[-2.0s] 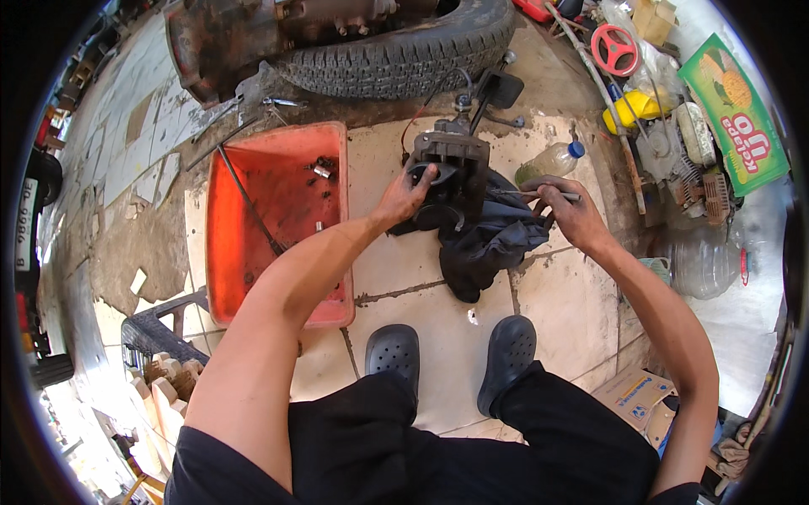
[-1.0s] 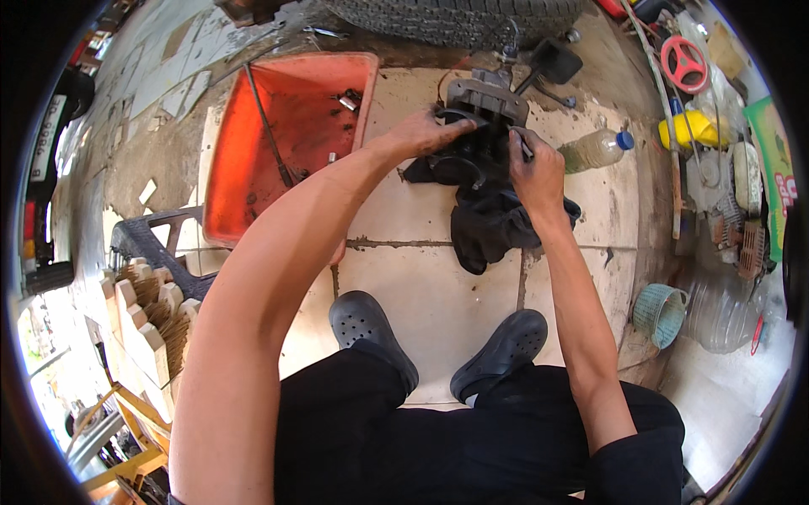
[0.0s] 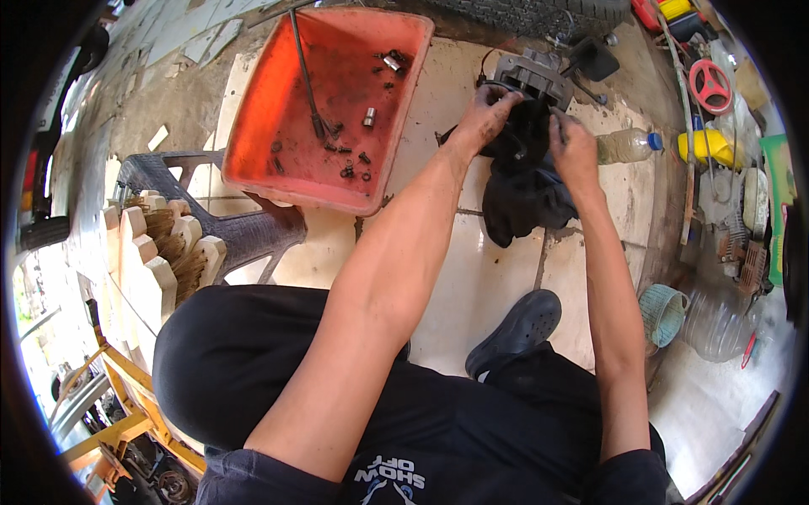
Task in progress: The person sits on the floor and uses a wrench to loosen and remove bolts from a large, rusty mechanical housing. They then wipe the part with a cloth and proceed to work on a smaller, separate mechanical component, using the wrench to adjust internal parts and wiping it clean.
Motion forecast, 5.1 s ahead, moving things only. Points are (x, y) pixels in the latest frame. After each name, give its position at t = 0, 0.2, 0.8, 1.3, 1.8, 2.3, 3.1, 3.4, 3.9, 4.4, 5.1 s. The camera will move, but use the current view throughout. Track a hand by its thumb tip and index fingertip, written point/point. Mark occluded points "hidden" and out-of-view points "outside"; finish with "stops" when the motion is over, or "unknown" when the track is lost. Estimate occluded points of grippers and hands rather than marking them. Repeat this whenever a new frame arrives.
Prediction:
gearbox cover with shift forks: (526, 106) (525, 104) (522, 101) (515, 99) (523, 101) (531, 110) (559, 146) (572, 158) (557, 144) (551, 139) (544, 134)
thin metal scraper tool: (561, 130) (563, 126) (563, 122) (554, 135) (553, 136) (564, 148) (593, 182) (605, 207) (576, 195) (572, 193) (576, 181)
left hand: (522, 96)/(507, 100) (515, 95)/(499, 95) (513, 88)/(501, 89) (506, 83)/(486, 84) (515, 95)/(487, 86) (533, 113)/(504, 90) (543, 120)/(542, 103) (558, 129)/(557, 120) (541, 115)/(531, 108) (537, 108)/(531, 104) (525, 107)/(516, 101)
right hand: (552, 115)/(553, 107) (557, 114)/(555, 112) (551, 110)/(557, 109) (546, 129)/(553, 122) (547, 128)/(550, 116) (560, 146)/(560, 136) (589, 174)/(592, 161) (604, 195)/(600, 190) (575, 183)/(578, 176) (572, 177)/(574, 169) (579, 167)/(578, 160)

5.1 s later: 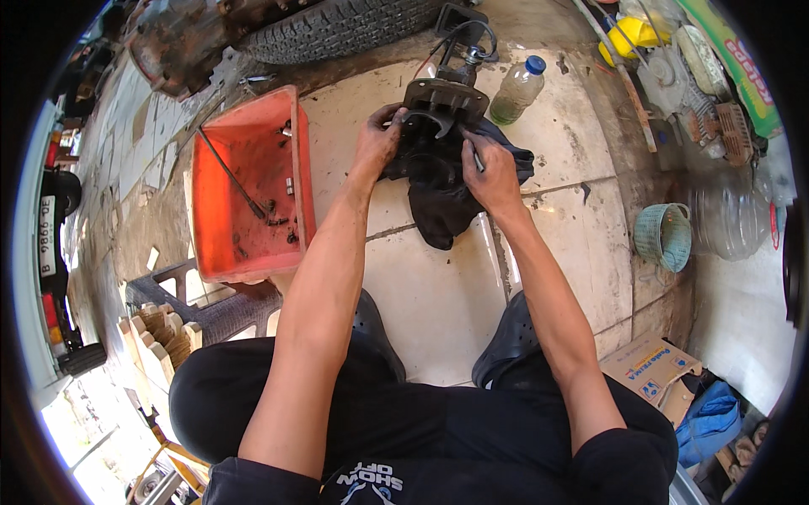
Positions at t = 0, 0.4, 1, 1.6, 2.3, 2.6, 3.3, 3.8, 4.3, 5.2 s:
thin metal scraper tool: (474, 153) (480, 165) (468, 176) (476, 169) (481, 169) (476, 160) (463, 169) (484, 159) (478, 151) (443, 172)
left hand: (405, 111)/(401, 109) (406, 110)/(403, 109) (402, 109)/(400, 107) (401, 111)/(400, 117) (403, 112)/(400, 119) (402, 110)/(400, 118) (415, 112)/(409, 122) stops
right hand: (468, 138)/(469, 131) (474, 154)/(475, 152) (457, 168)/(459, 163) (462, 157)/(459, 146) (468, 158)/(467, 153) (460, 154)/(460, 147) (455, 163)/(453, 145) (465, 145)/(462, 146) (461, 141)/(461, 150) (433, 168)/(432, 150)

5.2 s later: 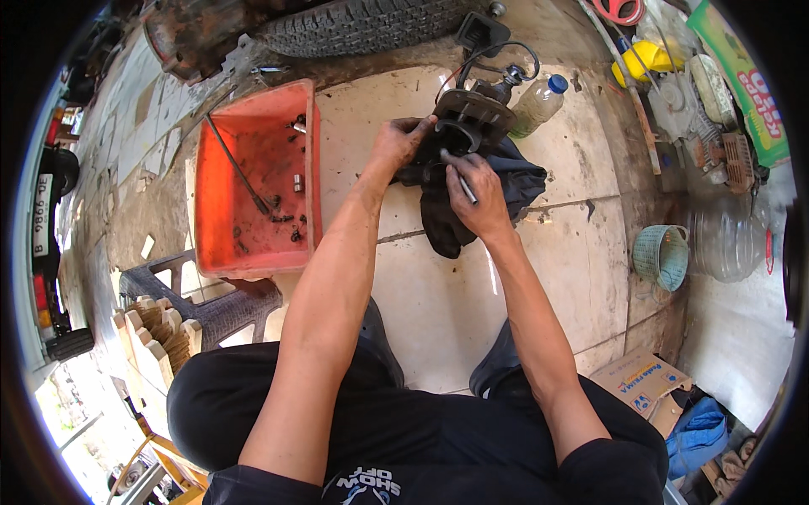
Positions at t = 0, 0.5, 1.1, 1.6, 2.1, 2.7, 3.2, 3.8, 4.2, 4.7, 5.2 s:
gearbox cover with shift forks: (465, 130) (463, 135) (467, 131) (464, 133) (467, 132) (475, 136) (484, 136) (479, 134) (486, 136) stops
thin metal scraper tool: (460, 179) (490, 186) (479, 174) (483, 176) (464, 175) (462, 186) (472, 177) (476, 180) (464, 178) stops
left hand: (435, 119)/(423, 127) (436, 118)/(424, 127) (440, 118)/(425, 125) (439, 117)/(426, 129) (440, 121)/(426, 131) (451, 124)/(436, 136) (463, 129)/(443, 136) stops
right hand: (449, 175)/(451, 157) (476, 170)/(478, 160) (462, 163)/(467, 150) (466, 161)/(468, 163) (457, 169)/(460, 149) (450, 179)/(449, 157) (453, 172)/(449, 165) (457, 171)/(458, 170) (452, 163)/(451, 167) (457, 182)/(459, 170) (461, 169)/(462, 154)

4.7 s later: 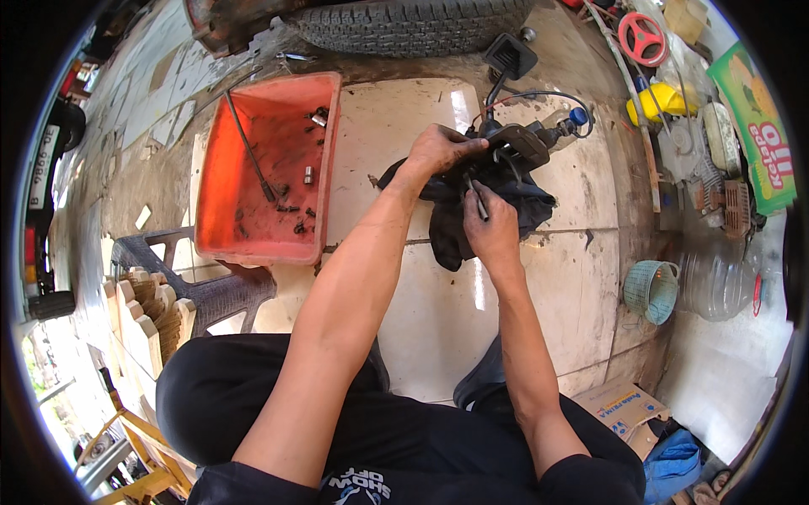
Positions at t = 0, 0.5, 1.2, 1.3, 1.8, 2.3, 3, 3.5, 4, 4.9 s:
gearbox cover with shift forks: (503, 159) (501, 159) (499, 161) (498, 159) (502, 159) (504, 160) (492, 157) (469, 148) (458, 143) (463, 151)
thin metal scraper tool: (478, 199) (481, 199) (493, 192) (476, 201) (476, 197) (485, 200) (483, 199) (566, 194) (486, 201) (510, 145)
left hand: (488, 147)/(467, 149) (485, 145)/(463, 152) (484, 143)/(461, 149) (483, 143)/(460, 147) (487, 145)/(463, 148) (492, 147)/(467, 150) (477, 142)/(456, 147) (440, 129)/(433, 137) (430, 127)/(430, 134) (433, 132)/(435, 143)
right hand: (470, 197)/(473, 185) (477, 185)/(479, 171) (482, 182)/(483, 173) (467, 187)/(466, 177) (471, 184)/(472, 177) (481, 187)/(479, 178) (475, 180)/(465, 199) (571, 170)/(544, 185) (481, 192)/(482, 178) (488, 133)/(500, 150)

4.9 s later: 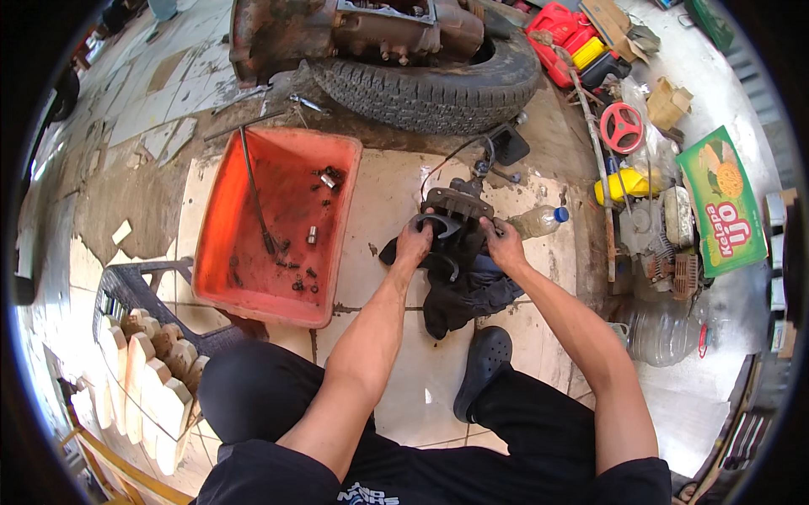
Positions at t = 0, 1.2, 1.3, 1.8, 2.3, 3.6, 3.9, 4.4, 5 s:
gearbox cover with shift forks: (454, 230) (546, 205) (550, 205) (521, 225) (538, 229) (512, 224) (518, 229) (520, 233) (521, 239)
thin metal scraper tool: (497, 230) (597, 172) (603, 173) (642, 219) (613, 249) (574, 236) (628, 231) (620, 275) (621, 256)
left hand: (430, 210)/(426, 217) (501, 185)/(547, 196) (495, 181)/(543, 190) (462, 193)/(516, 203) (481, 196)/(526, 209) (454, 194)/(513, 199) (463, 196)/(519, 202) (464, 200)/(516, 205) (466, 205)/(504, 217)
right hand: (481, 219)/(486, 232) (586, 151)/(582, 169) (587, 151)/(586, 172) (654, 205)/(635, 216) (611, 258)/(609, 246) (565, 238)/(564, 234) (621, 224)/(616, 235) (605, 269)/(606, 271) (606, 259)/(610, 252)

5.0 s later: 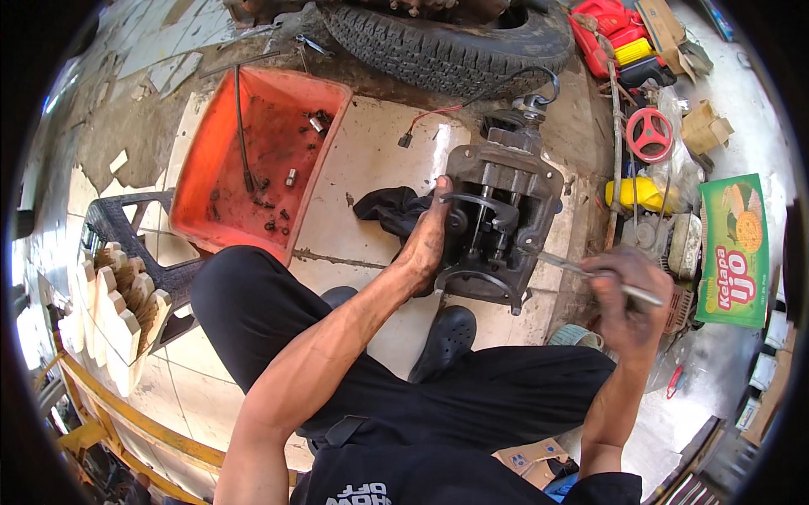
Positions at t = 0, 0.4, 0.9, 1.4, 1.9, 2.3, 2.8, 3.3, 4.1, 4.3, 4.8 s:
gearbox cover with shift forks: (496, 222) (500, 224) (500, 221) (500, 215) (497, 219) (503, 218) (499, 215) (507, 218) (522, 217) (521, 216) (528, 202)
thin metal scraper tool: (597, 278) (546, 286) (537, 274) (537, 281) (536, 284) (564, 259) (541, 269) (529, 267) (542, 261) (569, 271) (567, 289)
left hand: (436, 174)/(487, 194) (437, 175)/(485, 196) (435, 176)/(477, 197) (441, 172)/(477, 191) (446, 175)/(467, 215) (445, 172)/(469, 217) (443, 171)/(480, 196) (449, 175)/(490, 200) (467, 173)/(516, 195) (466, 169)/(519, 192) (477, 154)/(523, 178)
right hand: (577, 276)/(584, 269) (539, 300)/(541, 273) (533, 284)/(533, 271) (532, 289)/(531, 272) (539, 281)/(539, 278) (558, 253)/(559, 241) (527, 271)/(523, 244) (516, 266)/(514, 242) (530, 254)/(532, 231) (560, 267)/(558, 249) (563, 274)/(558, 257)

